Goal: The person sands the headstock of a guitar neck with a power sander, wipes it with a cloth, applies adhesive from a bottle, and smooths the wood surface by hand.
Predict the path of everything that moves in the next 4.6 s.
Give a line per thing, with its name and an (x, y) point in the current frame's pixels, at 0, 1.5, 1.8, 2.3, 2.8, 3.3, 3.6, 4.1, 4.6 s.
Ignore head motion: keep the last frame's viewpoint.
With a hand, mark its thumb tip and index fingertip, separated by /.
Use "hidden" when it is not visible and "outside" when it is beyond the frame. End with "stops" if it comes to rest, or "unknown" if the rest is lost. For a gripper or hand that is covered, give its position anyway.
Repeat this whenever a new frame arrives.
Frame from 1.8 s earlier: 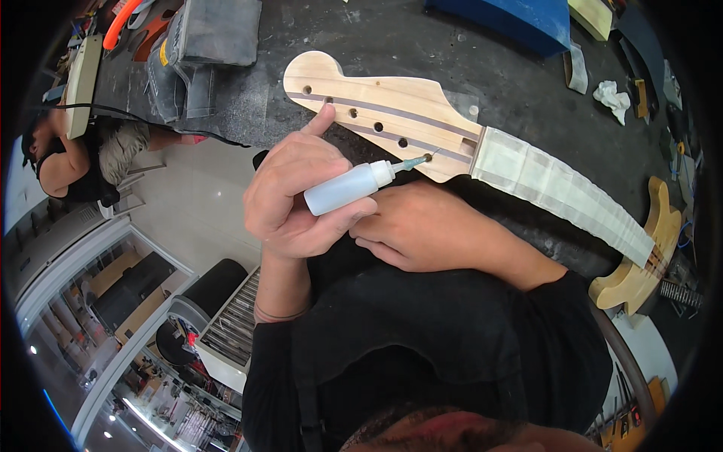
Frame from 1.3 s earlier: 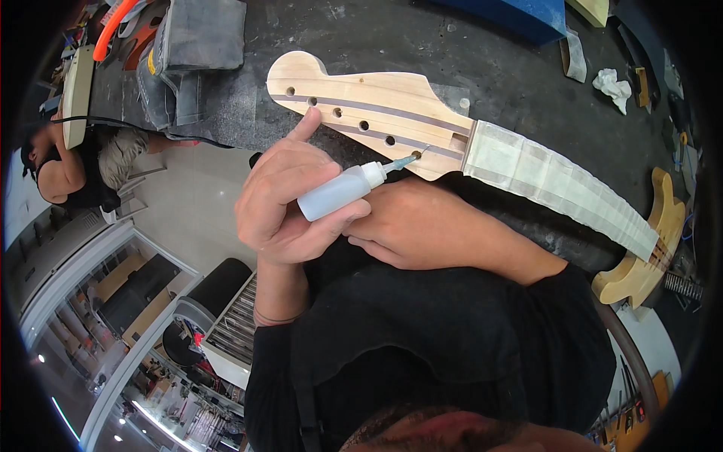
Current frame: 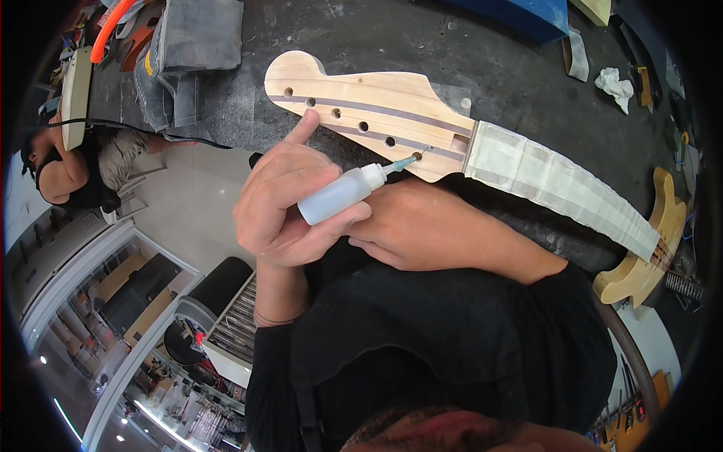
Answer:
small translucent glue bottle with needle tip: (341, 194) (341, 193) (334, 191) (227, 152) (208, 142) (208, 150) (218, 139) (111, 50) outside
left hand: (371, 205)/(334, 167) (372, 205)/(335, 165) (367, 205)/(327, 164) (249, 148)/(213, 133) (218, 126)/(210, 113) (225, 127)/(215, 115) (237, 122)/(219, 113) (137, 34)/outside outside

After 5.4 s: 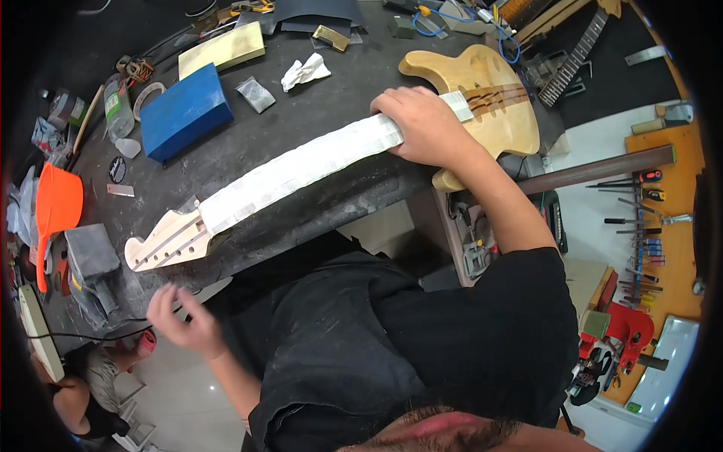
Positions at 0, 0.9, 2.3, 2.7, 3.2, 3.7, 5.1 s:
wooden guitar with striped neck and taped fretboard: (333, 153) (282, 162) (290, 78) (313, 57) (279, 171) (297, 182) (287, 185)
left hand: (174, 293)/(165, 289) (236, 237)/(208, 230) (272, 220)/(212, 214) unknown
right hand: (386, 137)/(380, 114) (372, 141)/(363, 119) (423, 110)/(421, 103) (447, 95)/(448, 72) (437, 128)/(425, 99) (412, 140)/(402, 118) (402, 147)/(389, 122)

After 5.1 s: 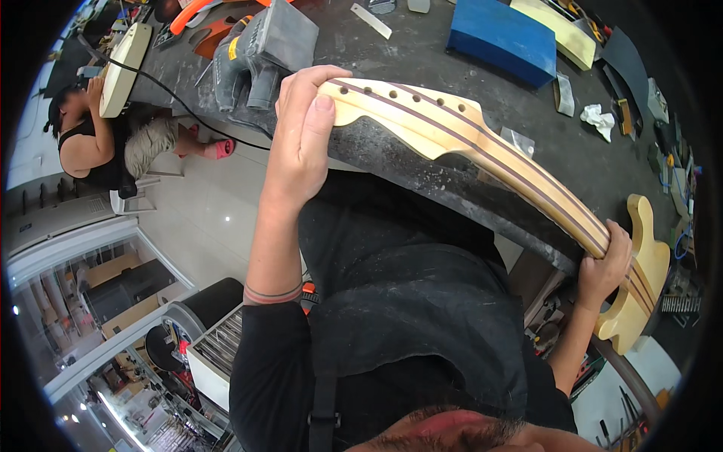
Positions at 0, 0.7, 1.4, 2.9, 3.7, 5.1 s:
wooden guitar with striped neck and taped fretboard: (548, 194) (548, 199) (545, 205) (529, 205) (539, 190) (524, 204)
left hand: (326, 96)/(340, 76) (393, 146)/(353, 88) (393, 141)/(360, 94) (454, 198)/(465, 149) (387, 168)/(398, 126) (436, 152)/(477, 127)
right hand: (597, 242)/(609, 220) (522, 209)/(545, 176) (519, 216)/(549, 189) (527, 187)/(546, 186) (543, 160)/(537, 164) (539, 168)/(539, 172)

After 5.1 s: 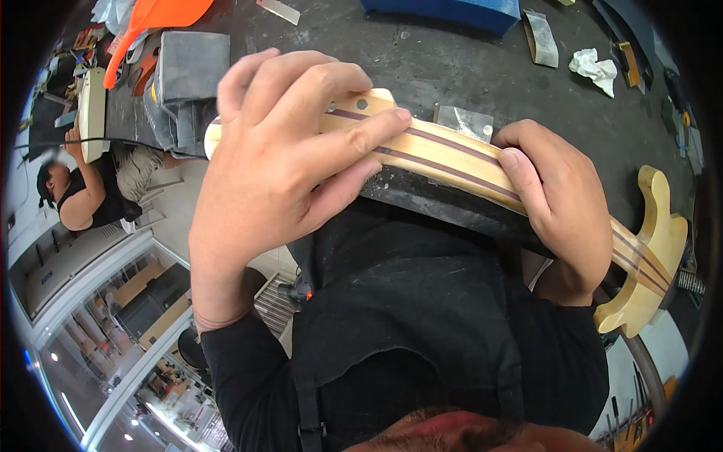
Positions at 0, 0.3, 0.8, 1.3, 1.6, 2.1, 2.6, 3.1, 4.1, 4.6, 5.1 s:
wooden guitar with striped neck and taped fretboard: (506, 181) (502, 179) (519, 177) (528, 184) (505, 184) (573, 196) (573, 196) (564, 185) (527, 126) (531, 104) (614, 165)
left hand: (351, 161)/(397, 118) (358, 168)/(402, 134) (275, 167)/(243, 131) (261, 164)/(228, 129) (243, 172)/(222, 131) (420, 170)/(435, 144) (529, 193)/(573, 165) (530, 199)/(570, 165) (561, 224)/(582, 182) (576, 224)/(585, 213) (568, 301)/(642, 384)
right hand: (507, 151)/(511, 152) (507, 153)/(512, 152) (518, 150)/(514, 151) (515, 149)/(510, 150) (483, 155)/(495, 144) (643, 258)/(658, 235) (586, 290)/(622, 254) (664, 258)/(675, 250) (675, 276)/(677, 263) (688, 261)/(678, 254) unknown

